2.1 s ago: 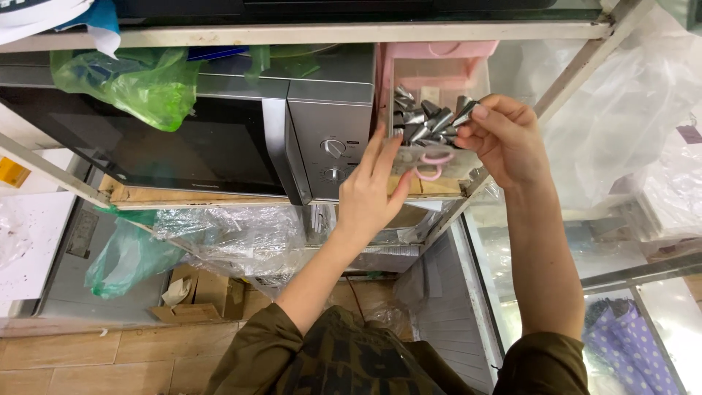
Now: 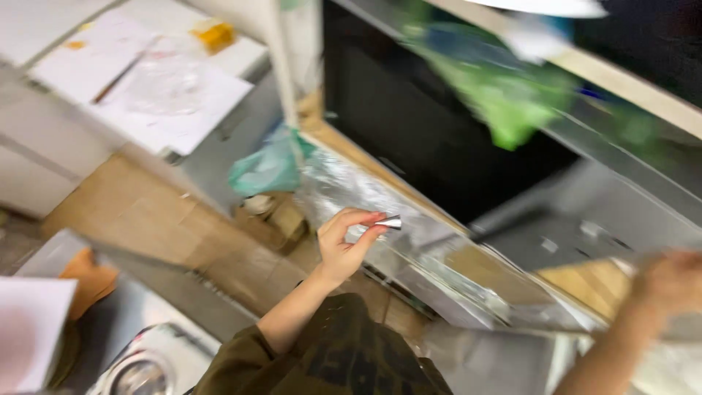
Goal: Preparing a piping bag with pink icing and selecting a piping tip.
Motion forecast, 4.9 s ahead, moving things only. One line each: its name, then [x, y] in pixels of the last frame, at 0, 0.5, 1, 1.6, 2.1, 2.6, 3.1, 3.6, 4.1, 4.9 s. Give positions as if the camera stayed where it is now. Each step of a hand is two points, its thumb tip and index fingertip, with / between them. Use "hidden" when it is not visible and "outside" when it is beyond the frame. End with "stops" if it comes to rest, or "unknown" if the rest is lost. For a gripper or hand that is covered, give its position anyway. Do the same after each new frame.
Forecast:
metal piping tip: [388, 222] [208, 149] [107, 193] outside outside outside outside outside outside outside
left hand: [383, 225]/[373, 213] [207, 160]/[181, 149] [95, 203]/[57, 194] [49, 242]/[16, 245] outside outside outside outside outside outside

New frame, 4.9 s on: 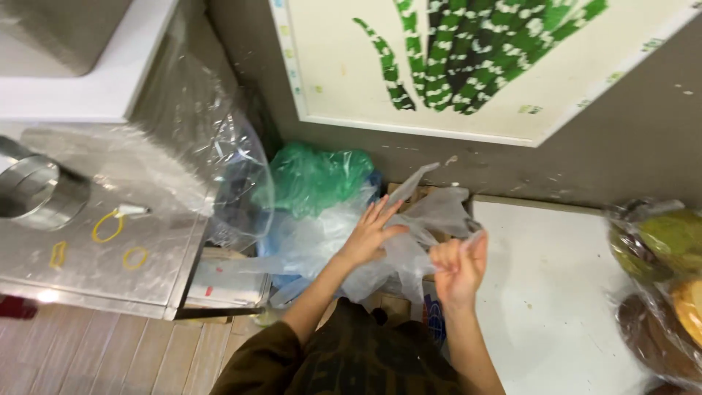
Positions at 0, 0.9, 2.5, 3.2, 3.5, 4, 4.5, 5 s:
metal piping tip: [474, 238] hidden hidden outside outside outside outside outside
clear plastic piping bag: [439, 219] [511, 344] outside outside outside outside outside outside
left hand: [381, 246]/[393, 227] [491, 334]/[506, 326] outside outside outside outside outside outside
right hand: [473, 240]/[474, 227] outside outside outside outside outside outside outside

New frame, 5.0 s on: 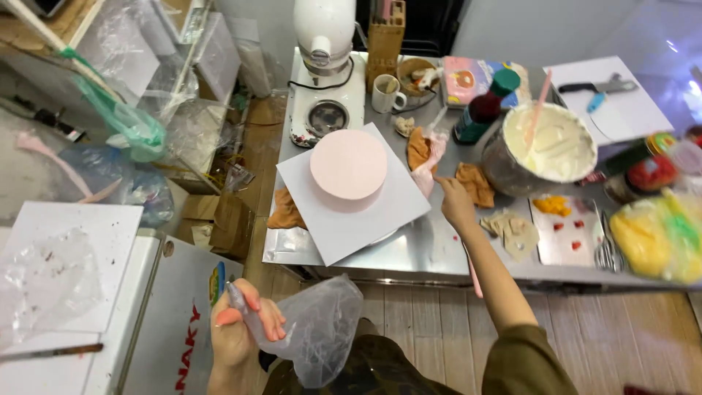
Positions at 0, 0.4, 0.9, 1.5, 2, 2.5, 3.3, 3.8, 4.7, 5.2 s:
metal piping tip: [234, 294] [247, 325] [347, 272] [417, 277] [481, 282] [476, 260] [468, 230] [470, 255] [470, 300] [413, 302]
clear plastic piping bag: [313, 327] [327, 326] [385, 308] [425, 318] [462, 328] [452, 302] [438, 266] [451, 228] [457, 274] [413, 275]
bag of pink icing: [429, 165] [435, 158] [498, 208] [503, 379] [593, 359] [651, 227] [575, 222] [571, 259] [585, 319] [495, 322]
metal scissors: [607, 248] [607, 248] [607, 248] [607, 248] [607, 248] [607, 248] [599, 258] [585, 267] [568, 278] [504, 271]
left hand: [221, 319]/[256, 310] [242, 340]/[272, 329] [370, 272]/[372, 269] [456, 297]/[456, 291] [509, 292]/[509, 290] [539, 268]/[533, 215] [497, 253]/[489, 225] [498, 283]/[487, 254] [503, 319]/[486, 287] [444, 324]/[433, 294]
right hand: [445, 196]/[437, 181] [423, 177]/[415, 166] [488, 223]/[507, 213] [489, 367]/[484, 346] [531, 352]/[511, 317] [563, 256]/[535, 228] [574, 264]/[575, 248] [561, 292]/[537, 264] [561, 289]/[514, 272] [491, 286]/[472, 272]

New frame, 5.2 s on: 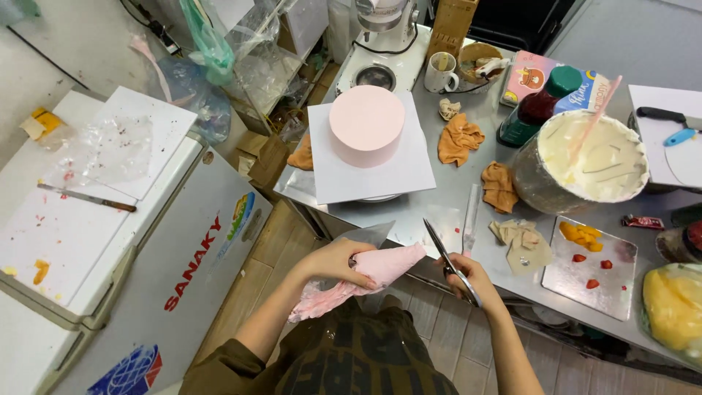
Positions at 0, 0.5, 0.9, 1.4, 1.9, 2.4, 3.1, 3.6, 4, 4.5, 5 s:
metal piping tip: [353, 261] [279, 241] [191, 200] [106, 156] [219, 135] [230, 138] [175, 154] hidden hidden hidden hidden
clear plastic piping bag: [362, 238] [268, 232] [239, 231] [208, 194] [279, 219] [275, 224] [246, 221] [335, 206] [300, 161] [312, 164] [285, 174]
bag of pink icing: [376, 268] [300, 234] [350, 201] [320, 234] [258, 183] [260, 188] [229, 203] [312, 213] [281, 190] [284, 193] [275, 207]
metal scissors: [450, 263] [424, 228] stops
left hand: [371, 287]/[376, 263] [303, 259]/[304, 230] [210, 192]/[212, 161] [100, 140]/[115, 117] [259, 188]/[225, 148] [245, 170]/[240, 144] [233, 187]/[242, 183] [251, 207]/[285, 209] [267, 212]/[248, 188] [271, 215]/[264, 201] [259, 224]/[247, 210]
right hand: [442, 280]/[436, 267] [377, 250]/[393, 235] [329, 234]/[337, 210] [324, 252]/[326, 224] [265, 214]/[275, 194] [262, 217]/[272, 195] [262, 218]/[265, 179] [290, 242]/[305, 201] [291, 204]/[302, 184] [290, 205]/[309, 186] [274, 223]/[288, 201]

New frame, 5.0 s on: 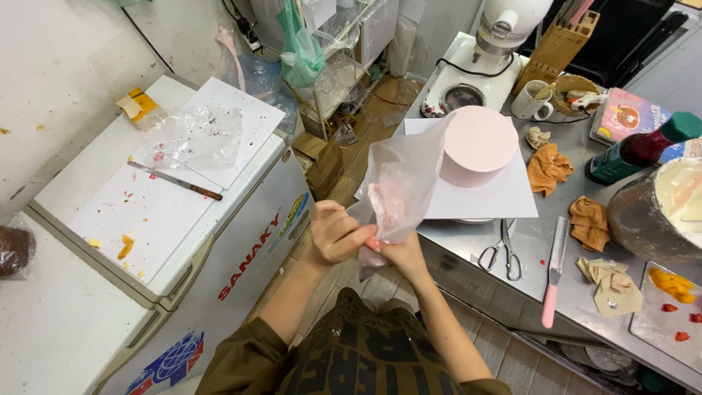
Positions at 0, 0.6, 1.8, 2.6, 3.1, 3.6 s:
metal piping tip: hidden hidden [447, 211] [542, 193] [525, 207] [527, 222]
clear plastic piping bag: [397, 192] [441, 217] [585, 238] [606, 215] [581, 240] [570, 268]
bag of pink icing: [384, 225] [414, 237] [531, 225] [606, 215] [581, 240] [570, 268]
left hand: [382, 244]/[369, 228] [412, 253]/[422, 226] [508, 228]/[519, 200] [387, 231]/[394, 203] [391, 191]/[386, 164] [380, 183]/[367, 153]
right hand: [375, 239]/[382, 216] [394, 254]/[395, 208] [608, 253]/[607, 203] [646, 227]/[632, 226] [619, 261]/[605, 254] [612, 315]/[628, 296]

